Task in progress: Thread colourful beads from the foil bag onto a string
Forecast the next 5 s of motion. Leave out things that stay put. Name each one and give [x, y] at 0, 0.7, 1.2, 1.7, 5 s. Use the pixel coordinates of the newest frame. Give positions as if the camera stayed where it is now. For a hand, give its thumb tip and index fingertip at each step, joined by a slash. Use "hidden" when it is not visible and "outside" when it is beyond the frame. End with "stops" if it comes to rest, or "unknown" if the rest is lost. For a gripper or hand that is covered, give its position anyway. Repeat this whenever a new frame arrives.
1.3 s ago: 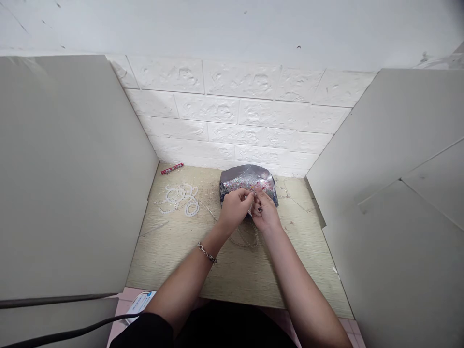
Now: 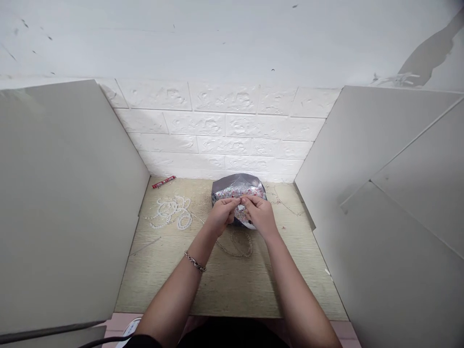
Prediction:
right hand: [243, 198]/[238, 199] [247, 198]/[239, 200] [241, 201]/[236, 200] [243, 200]/[239, 199] [256, 187]/[254, 191]

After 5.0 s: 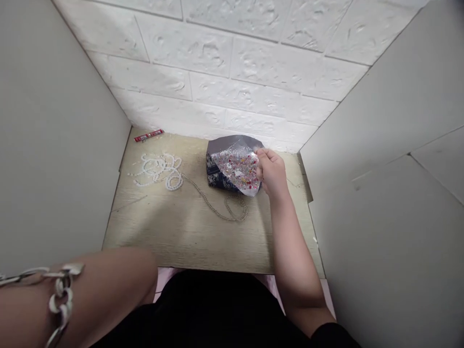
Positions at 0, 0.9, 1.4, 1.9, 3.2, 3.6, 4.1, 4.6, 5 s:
thin string of colourful beads: [228, 217] [246, 213] [230, 219] stops
right hand: [260, 151]/[257, 156] [252, 158]/[249, 164] [253, 161]/[246, 158] [251, 158]/[241, 151] [245, 163]/[240, 162] [253, 157]/[254, 162] [254, 156]/[254, 162] [254, 156]/[251, 158] [252, 157]/[249, 159]

